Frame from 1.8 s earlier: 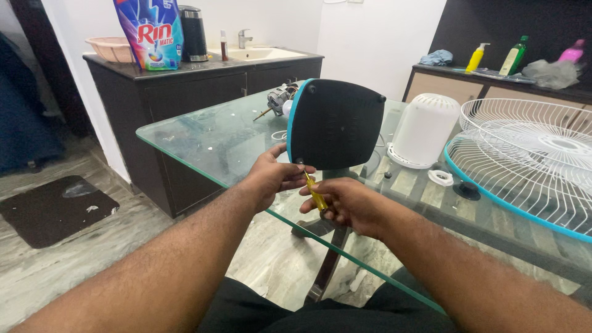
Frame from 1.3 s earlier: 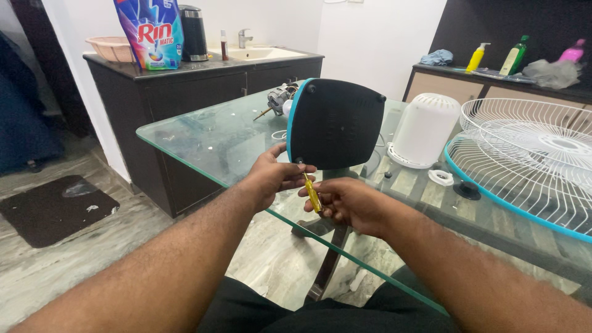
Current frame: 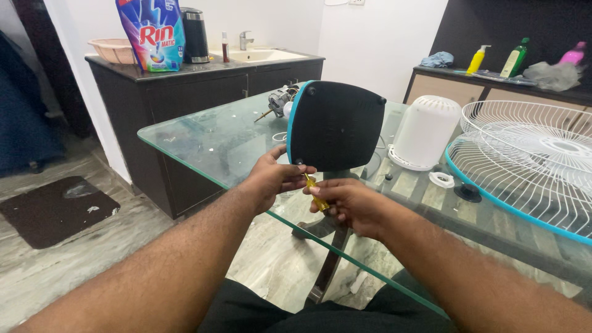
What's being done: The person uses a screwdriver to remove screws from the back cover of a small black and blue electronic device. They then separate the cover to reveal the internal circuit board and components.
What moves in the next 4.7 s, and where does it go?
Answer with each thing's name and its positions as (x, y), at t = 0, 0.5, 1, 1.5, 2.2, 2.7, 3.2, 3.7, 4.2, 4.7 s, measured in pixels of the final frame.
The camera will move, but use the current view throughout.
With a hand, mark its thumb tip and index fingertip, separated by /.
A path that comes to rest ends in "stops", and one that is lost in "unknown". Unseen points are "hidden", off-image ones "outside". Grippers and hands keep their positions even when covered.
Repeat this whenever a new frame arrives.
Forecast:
yellow-handled screwdriver: (314, 190) (313, 191) (313, 190) (315, 191) (314, 188) (312, 189) (314, 190) (314, 190) (320, 188) (327, 188)
right hand: (314, 188)/(308, 193) (316, 187)/(305, 196) (320, 186)/(304, 195) (318, 189)/(307, 196) (317, 183)/(314, 196) (319, 186)/(312, 193) (320, 187)/(310, 195) (318, 185)/(313, 194) (323, 186)/(316, 194) (335, 187)/(318, 189)

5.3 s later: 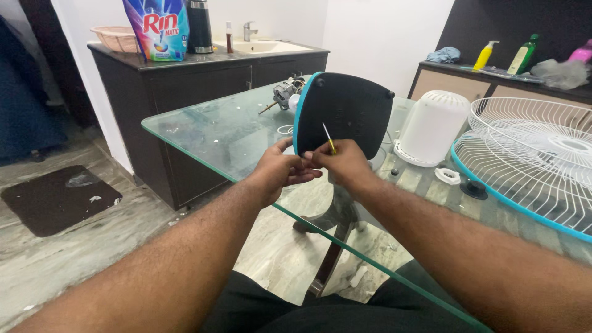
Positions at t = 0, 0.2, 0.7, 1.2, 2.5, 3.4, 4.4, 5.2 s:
yellow-handled screwdriver: (330, 143) (325, 144) (326, 144) (334, 152) (337, 157) (333, 160) (351, 148) (418, 155)
small black rubber foot with screw: (306, 155) (304, 158) (306, 157) (310, 158) (314, 167) (317, 166) (333, 160) (405, 172)
left hand: (300, 165)/(297, 139) (302, 161)/(297, 139) (301, 164)/(296, 138) (302, 150)/(298, 141) (309, 162)/(296, 139) (309, 165)/(295, 140) (310, 161)/(296, 139) (301, 149)/(294, 138)
right hand: (308, 156)/(315, 163) (304, 158)/(311, 165) (305, 157)/(309, 162) (313, 161)/(316, 163) (314, 168)/(319, 168) (315, 169)/(321, 163) (336, 158)/(341, 159) (406, 169)/(411, 173)

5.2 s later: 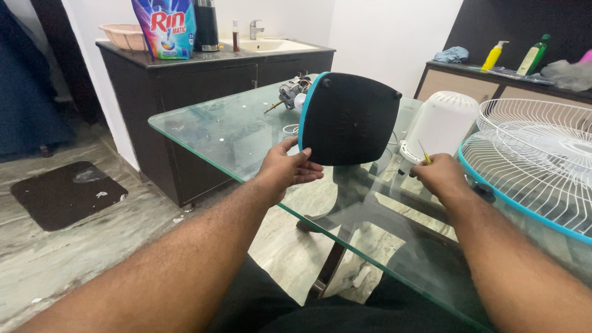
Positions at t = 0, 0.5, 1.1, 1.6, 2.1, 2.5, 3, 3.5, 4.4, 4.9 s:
yellow-handled screwdriver: (426, 157) (433, 156) (419, 157) (407, 158) (406, 157) (409, 156) (409, 158) (412, 157) (402, 156) (387, 157)
black and blue fan base: (349, 118) (348, 119) (349, 119) (348, 120) (348, 119) (348, 120) (349, 119) (348, 119) (340, 119) (317, 119)
left hand: (308, 149)/(301, 138) (307, 149)/(302, 138) (306, 151)/(300, 139) (306, 151)/(301, 139) (306, 150)/(300, 138) (306, 151)/(301, 138) (305, 151)/(299, 139) (304, 150)/(299, 139) (295, 144)/(289, 135) (270, 135)/(259, 133)
right hand: (413, 171)/(419, 175) (414, 170)/(416, 172) (399, 170)/(409, 174) (394, 175)/(399, 172) (392, 174)/(400, 173) (397, 173)/(402, 172) (401, 174)/(407, 172) (409, 175)/(412, 174) (386, 151)/(388, 145) (370, 154)/(366, 146)

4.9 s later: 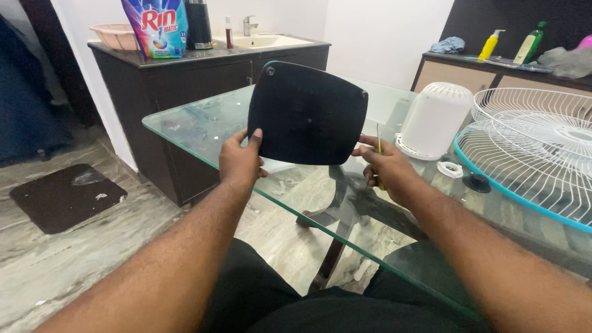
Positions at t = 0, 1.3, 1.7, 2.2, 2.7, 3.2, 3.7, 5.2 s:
yellow-handled screwdriver: (379, 150) (359, 137) (357, 139) (362, 133) (368, 126) (370, 121) (370, 120) (376, 104)
black and blue fan base: (307, 114) (296, 119) (295, 121) (293, 120) stops
left hand: (260, 132)/(250, 130) (311, 110)/(339, 81) (308, 113)/(343, 87) (325, 124)/(343, 87) (328, 114)/(351, 88) stops
right hand: (362, 148)/(358, 140) (359, 136)/(348, 129) (362, 129)/(347, 127) (365, 123)/(350, 126) (371, 113)/(354, 118) (372, 111)/(357, 118) (371, 110)/(359, 116) (365, 104)/(370, 97)

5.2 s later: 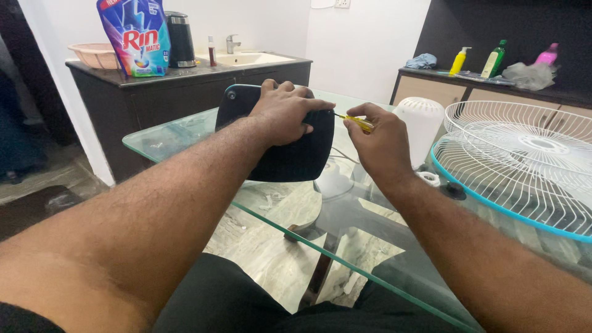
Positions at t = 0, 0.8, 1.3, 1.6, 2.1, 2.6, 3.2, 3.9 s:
left hand: (310, 132)/(332, 107) (309, 133)/(332, 107) (300, 118)/(332, 106) (302, 119)/(329, 107) stops
right hand: (346, 122)/(350, 115) (345, 122)/(354, 133) (348, 119)/(353, 134) (345, 122)/(353, 127) (341, 128)/(354, 125) (351, 122)/(357, 124) (343, 124)/(344, 115) (350, 126)/(354, 131)

